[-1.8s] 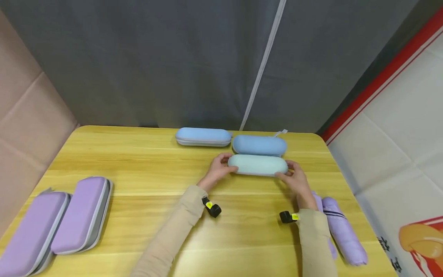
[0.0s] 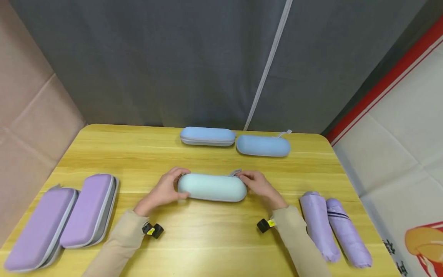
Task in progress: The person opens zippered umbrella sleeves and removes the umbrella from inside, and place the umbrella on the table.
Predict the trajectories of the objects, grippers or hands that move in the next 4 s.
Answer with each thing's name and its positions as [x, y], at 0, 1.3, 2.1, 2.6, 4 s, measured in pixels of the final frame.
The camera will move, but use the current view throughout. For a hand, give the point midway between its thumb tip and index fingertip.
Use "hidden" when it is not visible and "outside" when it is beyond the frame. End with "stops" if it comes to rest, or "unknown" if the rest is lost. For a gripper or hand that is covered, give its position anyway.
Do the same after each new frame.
left hand: [189, 185] [190, 185] [186, 188] [187, 197] [196, 180]
right hand: [238, 177] [241, 182] [247, 191] [236, 193] [222, 194]

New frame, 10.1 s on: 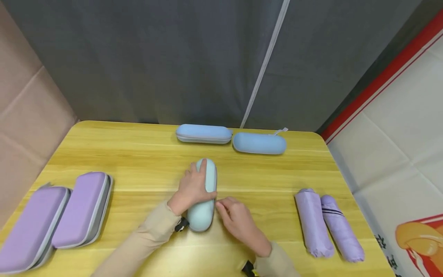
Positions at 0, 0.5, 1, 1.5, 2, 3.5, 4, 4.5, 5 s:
mint green zippered case: [203, 195] [197, 193] [195, 192] [195, 192] [194, 192] [124, 200] [120, 202] [117, 201] [111, 200]
mint green folded umbrella: hidden [206, 194] [205, 192] [209, 192] [213, 190] [287, 213] [295, 218] [294, 219] [297, 216]
left hand: [209, 176] [192, 171] [190, 176] [191, 176] [188, 176] [116, 186] [115, 189] [112, 192] [157, 160]
right hand: [215, 207] [206, 197] [203, 187] [209, 183] [216, 183] [294, 208] [299, 215] [296, 212] [258, 182]

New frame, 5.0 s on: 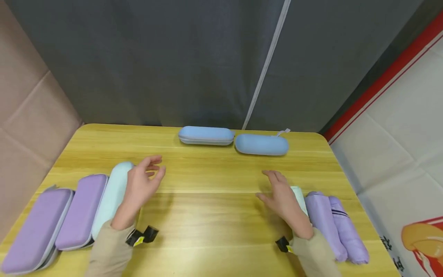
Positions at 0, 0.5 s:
left hand: [160, 162] [171, 135]
right hand: [261, 183] [235, 154]

